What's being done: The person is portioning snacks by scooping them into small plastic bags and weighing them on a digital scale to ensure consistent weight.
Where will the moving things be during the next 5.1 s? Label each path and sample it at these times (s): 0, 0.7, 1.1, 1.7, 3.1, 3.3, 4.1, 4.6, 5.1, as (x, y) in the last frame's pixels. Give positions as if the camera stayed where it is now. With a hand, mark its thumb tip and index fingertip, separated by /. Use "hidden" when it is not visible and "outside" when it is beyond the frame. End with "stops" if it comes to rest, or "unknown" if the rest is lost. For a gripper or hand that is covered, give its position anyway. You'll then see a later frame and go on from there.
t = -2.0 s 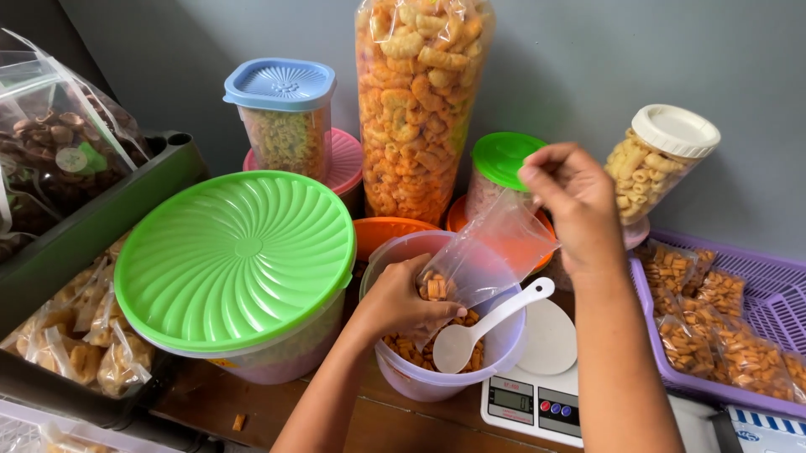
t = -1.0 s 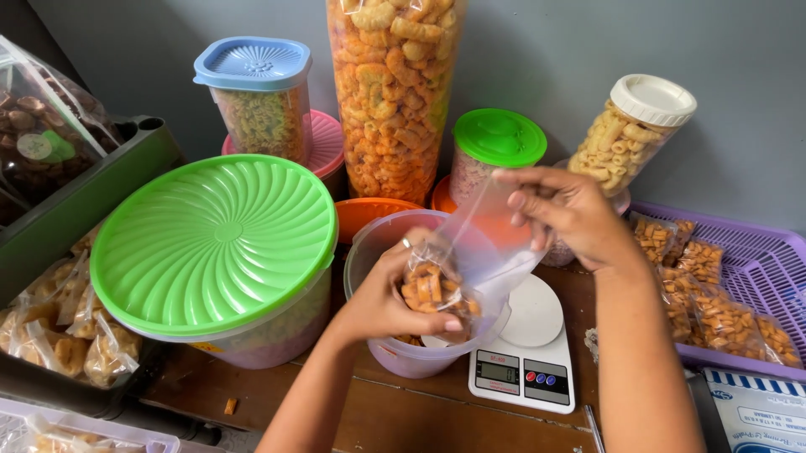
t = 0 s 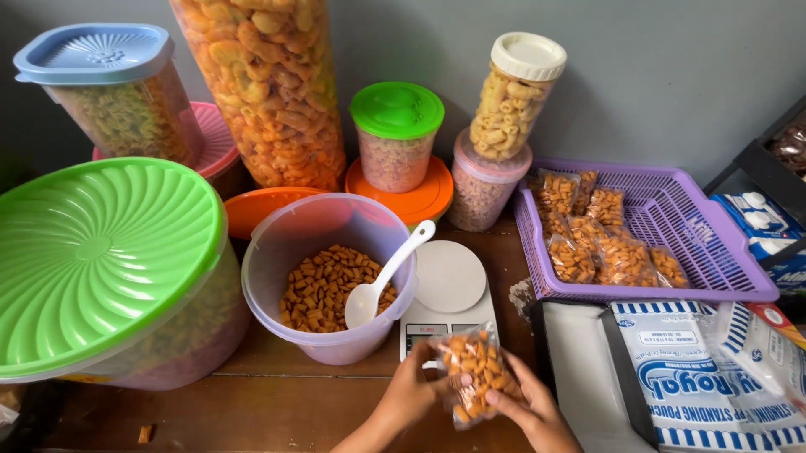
clear plastic bag of orange crackers: (476, 375) (450, 277) (453, 282) (453, 282) (626, 191) (645, 190) (607, 211) (618, 208) (613, 216)
left hand: (470, 376)/(451, 351) (442, 300)/(441, 273) (427, 343)/(440, 330) (414, 359)/(425, 348) (620, 216)/(620, 167) (624, 211)/(640, 165) (621, 241)/(593, 206) (626, 233)/(615, 212) (599, 408)/(602, 399)
right hand: (487, 390)/(487, 348) (453, 289)/(470, 279) (497, 322)/(497, 306) (491, 348)/(481, 333) (626, 205)/(634, 201) (650, 203)/(663, 193) (624, 234)/(615, 222) (675, 203)/(673, 192) outside/(605, 425)

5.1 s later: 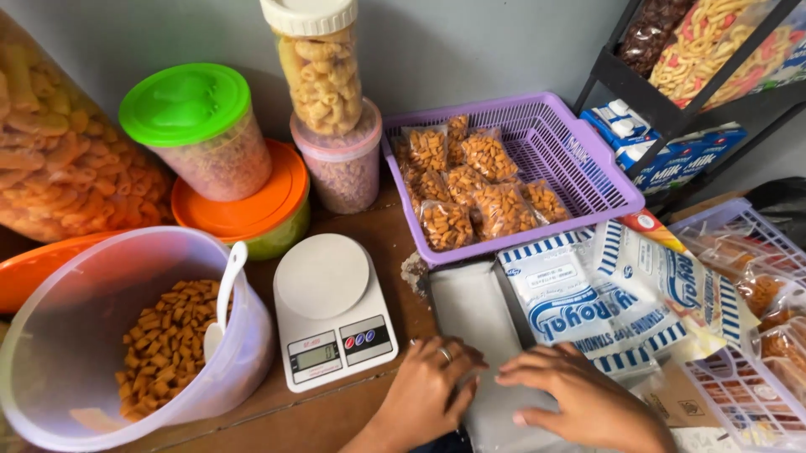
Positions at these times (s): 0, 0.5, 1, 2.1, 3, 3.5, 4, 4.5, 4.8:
small clear plastic bag: hidden (488, 377) (489, 376) (335, 386) (268, 374) (325, 335) (305, 371) (291, 376) (301, 366)
left hand: (476, 380)/(481, 368) outside/(487, 415) (453, 446)/(459, 431) (299, 381)/(309, 399) (253, 398)/(229, 370) (299, 405)/(292, 409) (285, 413)/(286, 423) (269, 420)/(245, 418) (276, 421)/(267, 422)
right hand: (515, 422)/(496, 386) (507, 423)/(507, 424) (518, 442)/(506, 432) (336, 357)/(322, 356) (267, 377)/(257, 385) (325, 358)/(323, 352) (338, 359)/(333, 363) (312, 388)/(308, 385) (334, 356)/(332, 354)

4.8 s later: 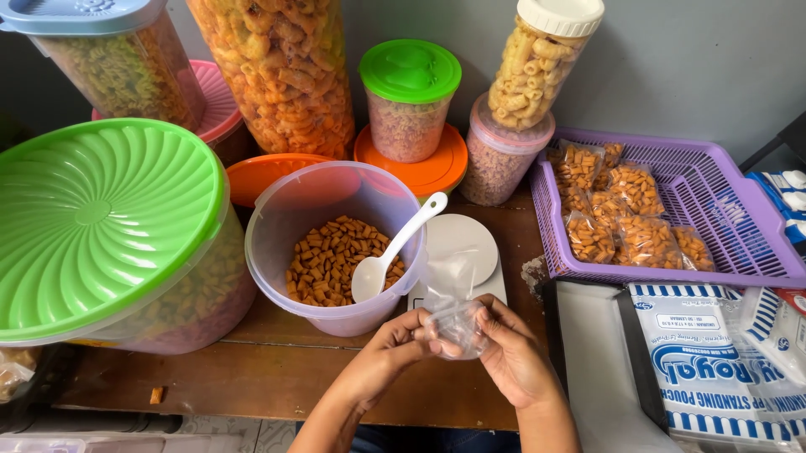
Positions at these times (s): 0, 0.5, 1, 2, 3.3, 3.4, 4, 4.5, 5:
small clear plastic bag: (451, 312) (444, 317) (445, 326) (449, 319) (447, 344) (441, 344) (394, 358) (356, 368) (306, 348)
white plastic spoon: (390, 253) (390, 253) (390, 253) (390, 253) (390, 253) (390, 253) (390, 253) (387, 252) (343, 259)
left hand: (441, 344)/(434, 342) (449, 346)/(439, 325) (432, 340)/(423, 338) (430, 367)/(409, 337) (448, 357)/(448, 308) (462, 372)/(441, 301) (422, 386)/(390, 320) (388, 396)/(360, 341) (341, 393)/(316, 311)
right hand: (479, 314)/(476, 312) (464, 314)/(465, 312) (464, 318)/(470, 302) (498, 351)/(458, 320) (458, 354)/(452, 332) (449, 363)/(443, 347) (386, 335)/(388, 338) (420, 218)/(407, 225) (386, 238)/(368, 250)

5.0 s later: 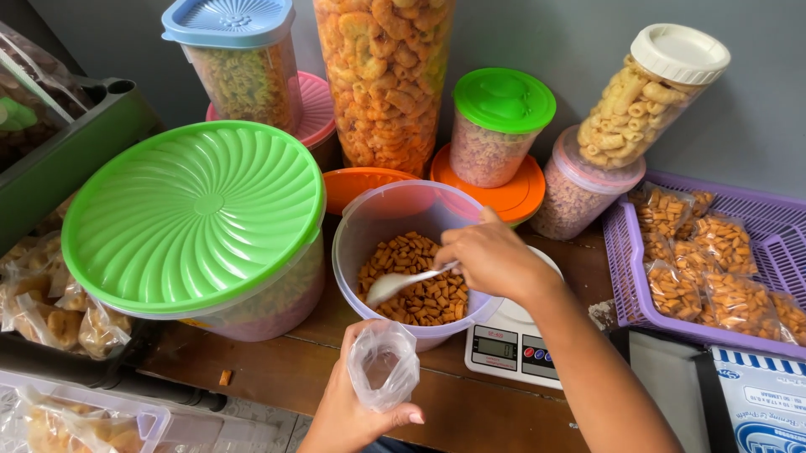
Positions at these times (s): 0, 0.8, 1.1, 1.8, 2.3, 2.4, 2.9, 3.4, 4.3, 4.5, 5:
small clear plastic bag: (383, 366) (374, 357) (366, 342) (405, 238) (408, 225) (410, 225) (397, 220) (396, 216) (396, 218) (392, 218) (406, 224)
white plastic spoon: (413, 278) (442, 293) (430, 290) (477, 223) (460, 209) (448, 216) (457, 243) (442, 272) (434, 295) (433, 288) (487, 210)
left hand: (419, 420)/(390, 329) (411, 383)/(380, 333) (404, 370)/(369, 316) (436, 272)/(400, 211) (432, 249)/(391, 202) (433, 249)/(392, 209) (426, 228)/(382, 188) (423, 221)/(377, 188) (429, 227)/(377, 190) (430, 228)/(374, 190) (442, 240)/(386, 201)
right hand: (459, 263)/(439, 273) (486, 280)/(462, 287) (476, 273)/(457, 278) (519, 245)/(523, 232) (512, 238)/(505, 225) (502, 243)/(494, 233) (504, 258)/(494, 250) (476, 274)/(470, 269) (450, 287)/(449, 284) (463, 272)/(463, 268) (544, 217)/(546, 211)

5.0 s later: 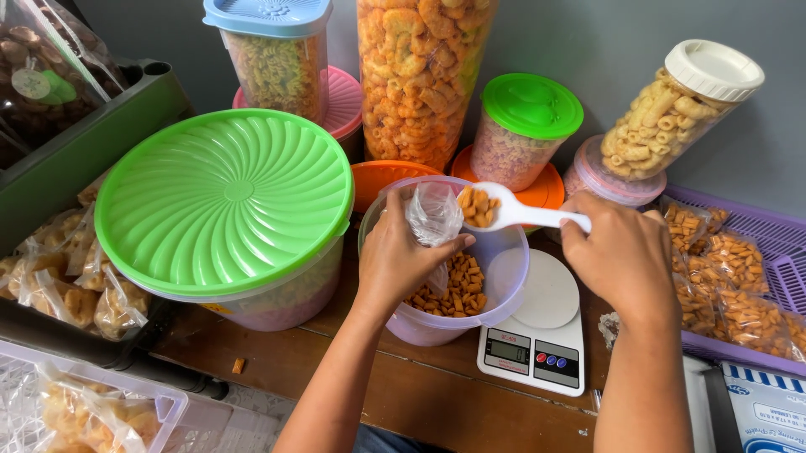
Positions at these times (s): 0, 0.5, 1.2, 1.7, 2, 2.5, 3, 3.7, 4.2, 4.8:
white plastic spoon: (513, 213) (485, 205) (476, 195) (457, 256) (450, 281) (453, 289) (449, 291) (505, 211) (477, 209) (459, 212)
left hand: (471, 240)/(415, 198) (464, 241)/(416, 203) (460, 229)/(414, 196) (459, 227)/(405, 190) (457, 223)/(405, 190) (461, 227)/(405, 190) (459, 229)/(404, 191) (460, 238)/(409, 197) (456, 239)/(411, 201) (464, 234)/(408, 198)
right hand: (571, 223)/(571, 217) (543, 232)/(533, 220) (541, 234)/(532, 215) (462, 233)/(458, 239) (485, 262)/(479, 273) (473, 277)/(476, 281) (465, 279)/(466, 279) (551, 226)/(539, 210) (526, 239)/(517, 223) (517, 247)/(498, 232)

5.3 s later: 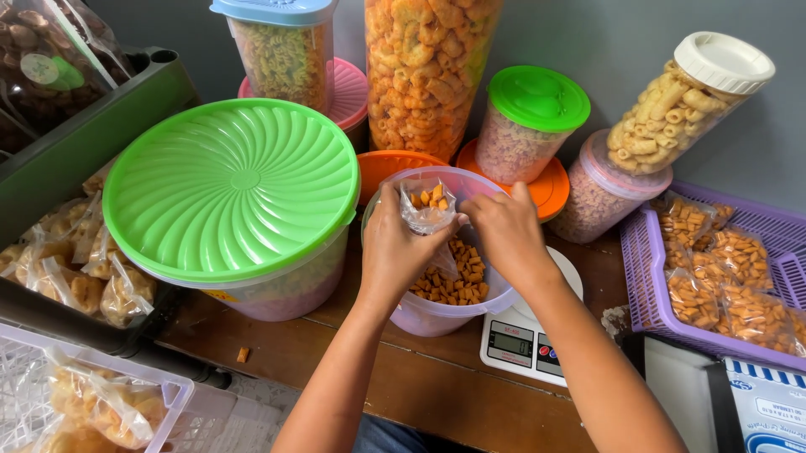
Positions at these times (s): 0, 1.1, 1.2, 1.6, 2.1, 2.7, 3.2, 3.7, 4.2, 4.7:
small clear plastic bag: (428, 211) (430, 213) (429, 213) (406, 205) (426, 216) (435, 223) (432, 217) (433, 216) (444, 226) (453, 234)
white plastic spoon: hidden (464, 282) (463, 284) (462, 262) (511, 200) (480, 202) (483, 188) (485, 255) (466, 271) (466, 271)
left hand: (471, 214)/(414, 188) (470, 225)/(416, 193) (468, 225)/(415, 192) (451, 209)/(394, 179) (461, 226)/(414, 189) (464, 233)/(419, 197) (464, 226)/(422, 197) (467, 236)/(425, 184) (459, 213)/(439, 199) (424, 229)/(433, 232)
right hand: (476, 216)/(464, 215) (479, 278)/(480, 269) (485, 281)/(492, 271) (498, 251)/(493, 242) (555, 217)/(557, 210) (540, 221)/(534, 223) (535, 218)/(536, 217) (519, 238)/(517, 232) (464, 214)/(464, 203) (466, 224)/(459, 220)

